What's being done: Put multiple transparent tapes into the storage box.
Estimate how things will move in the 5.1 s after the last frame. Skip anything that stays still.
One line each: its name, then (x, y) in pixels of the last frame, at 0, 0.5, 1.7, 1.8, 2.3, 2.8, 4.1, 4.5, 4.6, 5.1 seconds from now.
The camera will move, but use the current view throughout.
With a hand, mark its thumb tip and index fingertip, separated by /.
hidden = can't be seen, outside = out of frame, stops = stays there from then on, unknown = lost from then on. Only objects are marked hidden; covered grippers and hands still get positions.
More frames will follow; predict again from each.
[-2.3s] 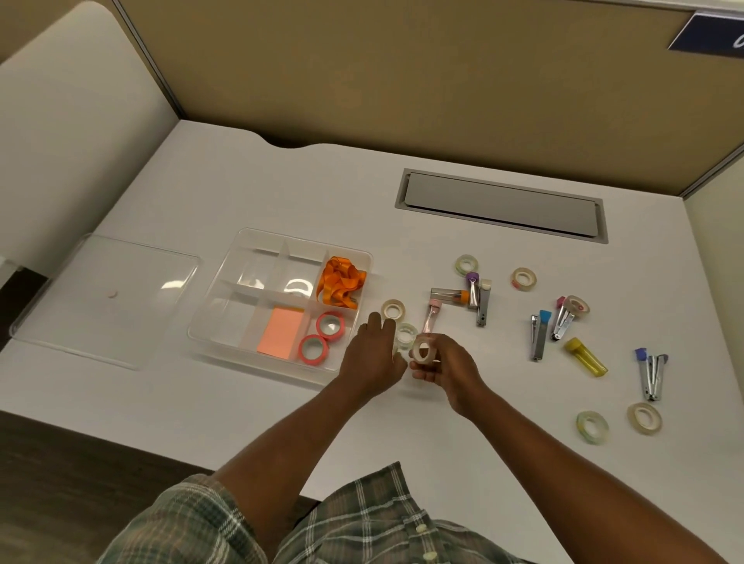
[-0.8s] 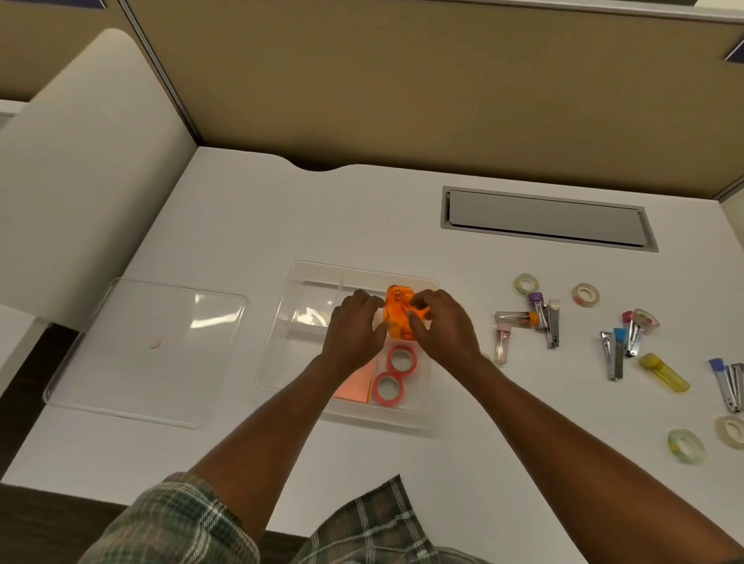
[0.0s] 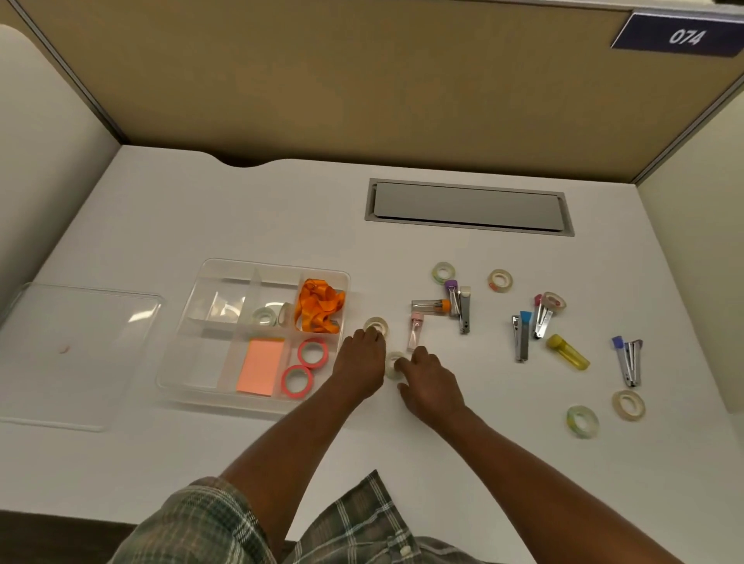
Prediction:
clear tape roll with beige tint: (375, 327) (383, 342) (263, 310) stops
clear tape roll with pale green tint: (395, 364) (420, 365) (279, 298) stops
clear tape roll with yellow-green core: (444, 272) (444, 272) (444, 272) (444, 272) (444, 272) (444, 272) (444, 272) (454, 276) (453, 271) (395, 289)
clear tape roll with orange-red core: (500, 280) (500, 280) (500, 280) (500, 280) (500, 280) (500, 280) (500, 280) (503, 284) (508, 287) (431, 287)
left hand: (371, 359)/(377, 338) (379, 360)/(380, 344) (259, 317)/(253, 286) (261, 316)/(253, 284) (319, 305)/(315, 278) (431, 321)/(428, 297) (475, 295)/(458, 290) (470, 283)/(467, 272) (465, 277)/(465, 261) (388, 286)/(390, 286)
right hand: (403, 385)/(401, 362) (412, 368)/(420, 363) (270, 308)/(268, 275) (270, 309)/(270, 274) (325, 307)/(328, 284) (448, 335)/(452, 318) (494, 309)/(489, 298) (503, 298)/(500, 287) (507, 289)/(510, 278) (437, 293)/(434, 283)

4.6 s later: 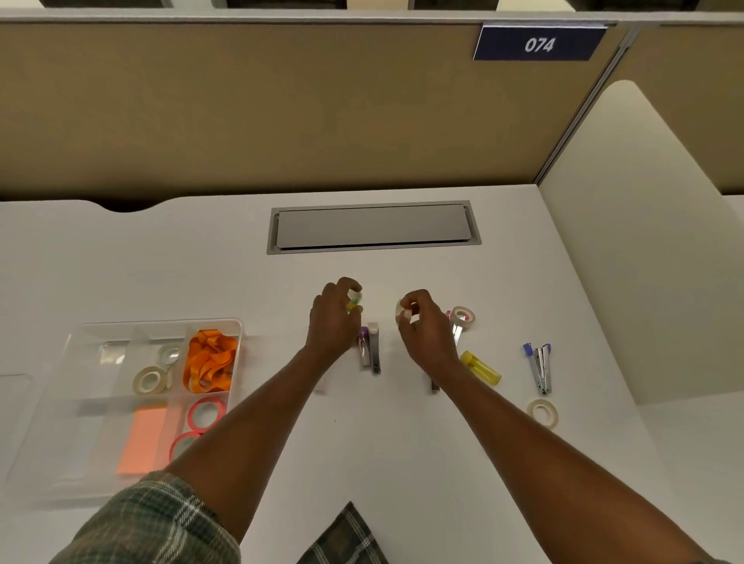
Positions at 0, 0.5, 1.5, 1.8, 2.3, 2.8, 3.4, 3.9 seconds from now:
clear tape roll with yellow-green core: (352, 300) (287, 331) (148, 372) stops
clear tape roll with orange-red core: (406, 312) (323, 325) (165, 355) stops
left hand: (359, 308)/(357, 291) (268, 333)/(272, 332) (126, 383)/(135, 370) (131, 381)/(132, 366) (236, 364)/(234, 355) (375, 374)/(372, 369) (422, 376)/(417, 366) (427, 374)/(421, 364)
right hand: (402, 315)/(404, 304) (323, 333)/(321, 322) (152, 368)/(153, 354) (149, 368)/(155, 348) (248, 367)/(255, 353) (410, 381)/(415, 367) (452, 370)/(456, 343) (459, 337)/(459, 311)

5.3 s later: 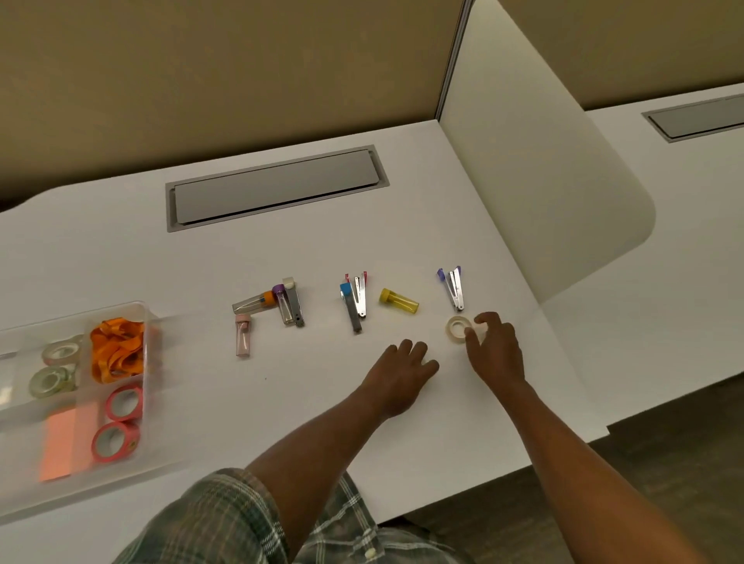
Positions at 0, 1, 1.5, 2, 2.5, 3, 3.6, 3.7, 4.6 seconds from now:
clear tape roll with pinkish core: hidden (289, 347) (166, 358) (94, 376) (69, 356) (65, 355) hidden hidden hidden
clear tape roll with green and yellow tint: hidden (241, 372) (110, 382) outside (21, 383) (20, 375) (20, 365) (32, 367) (30, 367)
clear tape roll with cream core: (459, 329) (306, 361) (187, 367) (93, 382) hidden hidden (68, 352) (70, 352) hidden
left hand: (409, 378)/(424, 364) (228, 364)/(242, 367) (127, 366)/(135, 377) outside (29, 386)/(15, 384) outside (28, 375)/(25, 350) (34, 375)/(33, 349) (37, 381)/(15, 348)
right hand: (466, 334)/(478, 322) (289, 340)/(282, 348) (166, 351)/(150, 365) (58, 373)/(48, 377) (35, 382)/(38, 358) (36, 384)/(33, 350) (71, 368)/(80, 357) (71, 365)/(80, 355) (47, 380)/(50, 338)

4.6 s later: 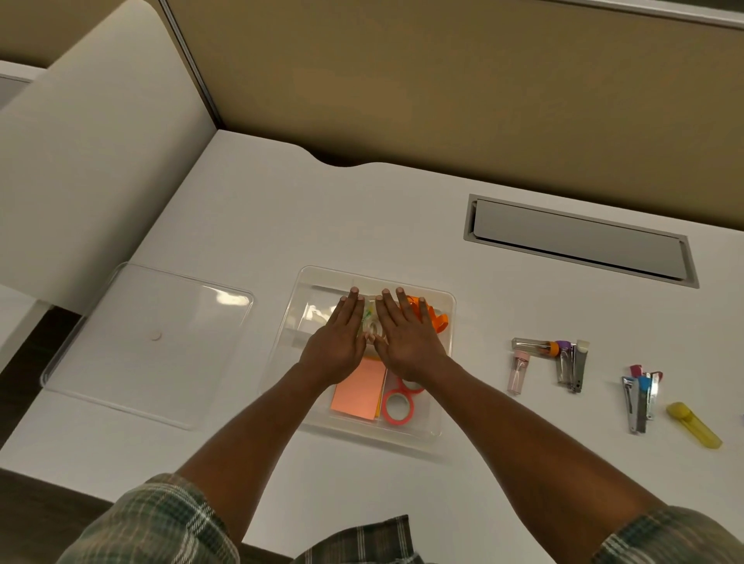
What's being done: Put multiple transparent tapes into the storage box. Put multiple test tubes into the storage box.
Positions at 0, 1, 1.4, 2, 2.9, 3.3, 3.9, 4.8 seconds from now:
test tube with pink cap: (517, 372) (517, 372) (517, 372) (515, 381) (510, 389) (450, 368) (327, 322) (326, 314)
test tube with purple cap: (563, 362) (563, 362) (563, 362) (561, 353) (543, 381) (466, 365) (354, 319) (330, 301)
left hand: (366, 329)/(360, 294) (510, 381)/(502, 341) (549, 403)/(534, 371) (522, 399)/(519, 382) (523, 379)/(517, 375) (462, 367)/(461, 366) (328, 320)/(335, 311) (326, 296)/(328, 284)
right hand: (373, 333)/(380, 297) (538, 392)/(552, 373) (577, 402)/(586, 377) (575, 374)/(565, 349) (572, 384)/(547, 380) (483, 355)/(463, 373) (350, 316)/(341, 321) (326, 285)/(318, 292)

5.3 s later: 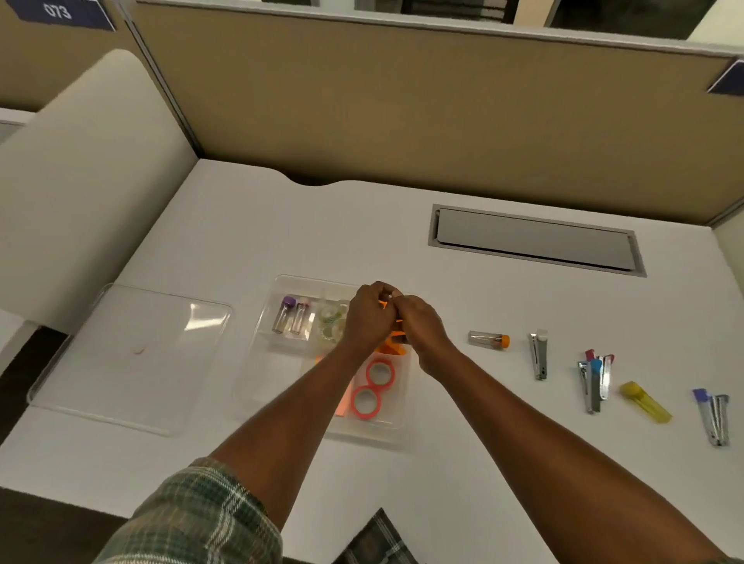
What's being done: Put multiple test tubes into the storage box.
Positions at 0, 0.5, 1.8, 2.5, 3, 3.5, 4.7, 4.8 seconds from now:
test tube with orange cap: (489, 340) (490, 339) (522, 351) (481, 356) (368, 354) (289, 317) (300, 318) (300, 318)
yellow test tube: (645, 401) (645, 401) (633, 401) (548, 375) (408, 346) (311, 326) stops
left hand: (390, 302)/(398, 297) (497, 349)/(499, 331) (547, 361)/(536, 346) (495, 333)/(500, 350) (373, 334)/(382, 343) (286, 311)/(291, 305) (382, 297)/(383, 292) (414, 301)/(415, 297)
right hand: (396, 295)/(383, 305) (530, 351)/(526, 356) (642, 408)/(645, 389) (545, 350)/(536, 352) (399, 324)/(391, 331) (304, 303)/(295, 309) (406, 303)/(399, 307) (437, 308)/(431, 316)

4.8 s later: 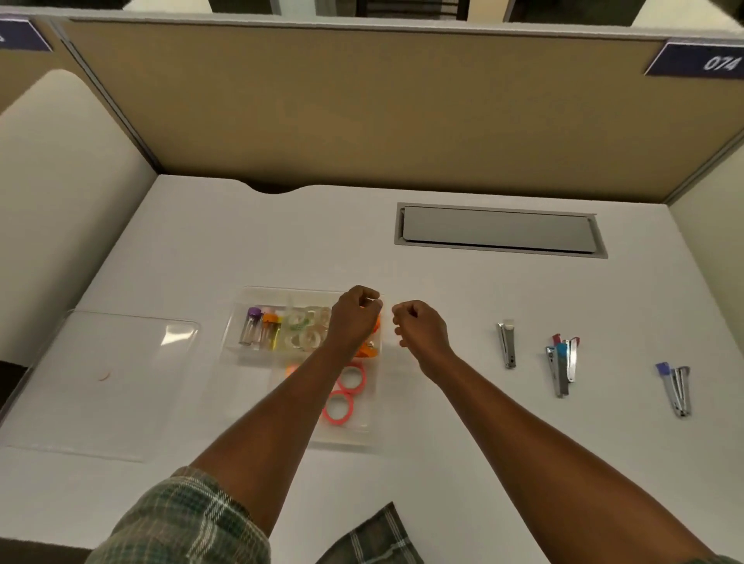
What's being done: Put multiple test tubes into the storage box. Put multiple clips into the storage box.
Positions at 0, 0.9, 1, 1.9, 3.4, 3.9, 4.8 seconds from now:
metal nail clipper with white tip: (507, 344) (507, 344) (507, 333) (510, 352) (400, 379) hidden hidden
metal nail clipper with pink tip: (571, 358) (571, 358) (570, 348) (580, 381) (435, 374) (263, 382) hidden
left hand: (376, 302)/(377, 298) (523, 357)/(517, 334) (522, 356)/(515, 339) (495, 361)/(497, 355) (394, 325)/(417, 362) (246, 340)/(264, 362) (249, 329)/(257, 341)
right hand: (399, 307)/(394, 316) (571, 357)/(578, 333) (574, 358)/(576, 334) (576, 361)/(587, 361) (425, 347)/(415, 350) (261, 356)/(255, 352) (259, 341)/(252, 347)

